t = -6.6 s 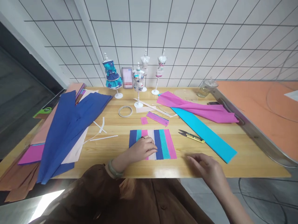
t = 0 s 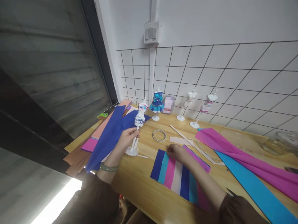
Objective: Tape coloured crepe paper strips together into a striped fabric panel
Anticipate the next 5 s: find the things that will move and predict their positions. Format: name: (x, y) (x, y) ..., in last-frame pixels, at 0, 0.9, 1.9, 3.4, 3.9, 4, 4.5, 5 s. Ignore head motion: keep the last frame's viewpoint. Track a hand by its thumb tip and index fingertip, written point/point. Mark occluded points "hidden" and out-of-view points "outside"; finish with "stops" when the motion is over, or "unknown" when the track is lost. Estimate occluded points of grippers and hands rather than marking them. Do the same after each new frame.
white mini dress form with blue and pink scraps: (139, 121) (147, 124) (153, 129) (163, 133) (162, 133) (157, 131) (151, 129) (177, 130)
striped crepe paper panel: (177, 177) (177, 181) (173, 183) (179, 184) (171, 175) (163, 172) (162, 170) (196, 171)
left hand: (141, 132)/(141, 130) (147, 135)/(147, 133) (152, 140)/(153, 139) (166, 143)/(163, 143) (164, 153)/(162, 142) (159, 150)/(157, 140) (154, 149)/(153, 138) (180, 151)/(177, 141)
right hand: (169, 154)/(167, 153) (168, 159)/(170, 160) (165, 157)/(163, 149) (176, 159)/(175, 159) (183, 160)/(176, 156) (183, 165)/(176, 161) (190, 169)/(188, 171) (224, 166)/(222, 167)

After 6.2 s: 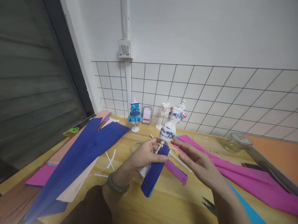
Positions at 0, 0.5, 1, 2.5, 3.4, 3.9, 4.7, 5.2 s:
white mini dress form with blue and pink scraps: (168, 131) (177, 137) (175, 137) (147, 120) (150, 130) (151, 126) (156, 128) (156, 129)
striped crepe paper panel: (155, 171) (160, 182) (174, 195) outside outside (170, 223) stops
left hand: (170, 159)/(168, 144) (176, 173)/(176, 151) (174, 173)/(174, 152) (147, 131)/(149, 131) (153, 139)/(153, 138) (154, 135)/(153, 133) (156, 142)/(155, 133) outside/(164, 192)
right hand: (179, 155)/(173, 142) (175, 165)/(172, 165) (175, 162)/(172, 167) (175, 185)/(178, 190) (175, 199)/(169, 191) (204, 223)/(196, 206) (206, 211)/(201, 202) outside/(185, 205)

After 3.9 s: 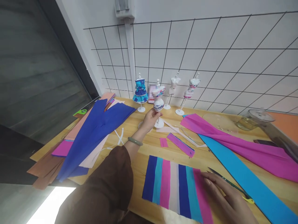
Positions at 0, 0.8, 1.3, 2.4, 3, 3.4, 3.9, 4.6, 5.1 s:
left hand: (161, 114)/(160, 112) (163, 121)/(161, 112) (170, 190)/(171, 163) (169, 203)/(172, 171) (170, 204)/(171, 168) (171, 206)/(172, 169) unknown
right hand: (208, 186)/(200, 174) (210, 178)/(205, 171) (193, 193)/(190, 173) (173, 188)/(172, 165) (183, 177)/(184, 156) (192, 179)/(193, 158) (197, 189)/(200, 167) (230, 188)/(225, 172) (231, 192)/(221, 178)

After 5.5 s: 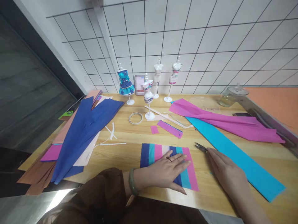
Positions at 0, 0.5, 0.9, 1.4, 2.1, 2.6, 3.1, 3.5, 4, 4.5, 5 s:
striped crepe paper panel: (168, 157) (168, 157) (168, 157) (168, 157) (168, 157) (168, 157) (168, 157) (167, 164) (164, 163) (165, 163) (168, 166)
left hand: (189, 196)/(191, 163) (189, 195)/(187, 170) (188, 194)/(185, 172) (188, 193)/(184, 172) (187, 193)/(184, 174) (186, 193)/(184, 174) (183, 186)/(184, 174) (164, 150)/(163, 142) (151, 148)/(150, 146) (154, 150)/(156, 140) (156, 153)/(160, 145)
right hand: (211, 160)/(207, 151) (200, 180)/(194, 170) (200, 181)/(194, 172) (194, 189)/(188, 178) (194, 191)/(189, 182) (194, 192)/(188, 184) (200, 182)/(192, 178) (186, 146)/(180, 142) (186, 147)/(185, 150) (180, 147)/(177, 140) (189, 152)/(186, 144)

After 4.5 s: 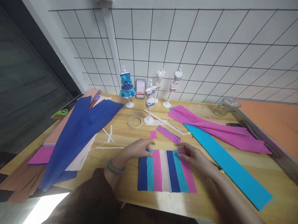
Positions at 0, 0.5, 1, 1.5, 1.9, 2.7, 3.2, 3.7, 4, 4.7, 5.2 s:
striped crepe paper panel: (165, 170) (169, 174) (157, 162) (152, 158) stops
small pink paper scrap: (153, 134) (153, 134) (153, 134) (153, 134) (153, 134) (153, 134) (153, 134) (153, 134) (153, 134) (153, 134) (166, 116)
short magenta paper offcut stack: (168, 134) (168, 134) (168, 134) (165, 134) (165, 133) (170, 132) (170, 132) (170, 130) (174, 133) stops
left hand: (153, 157)/(155, 146) (155, 159)/(159, 151) (146, 147)/(150, 136) (143, 136)/(146, 132) (145, 136)/(148, 133) (145, 140)/(145, 138) (143, 138)/(147, 136) (142, 136)/(145, 132) (144, 132)/(146, 130) stops
right hand: (179, 154)/(176, 146) (187, 160)/(184, 151) (174, 149)/(170, 143) (174, 136)/(174, 135) (174, 137)/(176, 140) (179, 136)/(178, 129) (181, 135)/(179, 130) (179, 138)/(172, 139) (158, 138)/(157, 139) (154, 136)/(157, 139) (167, 119)/(168, 121)

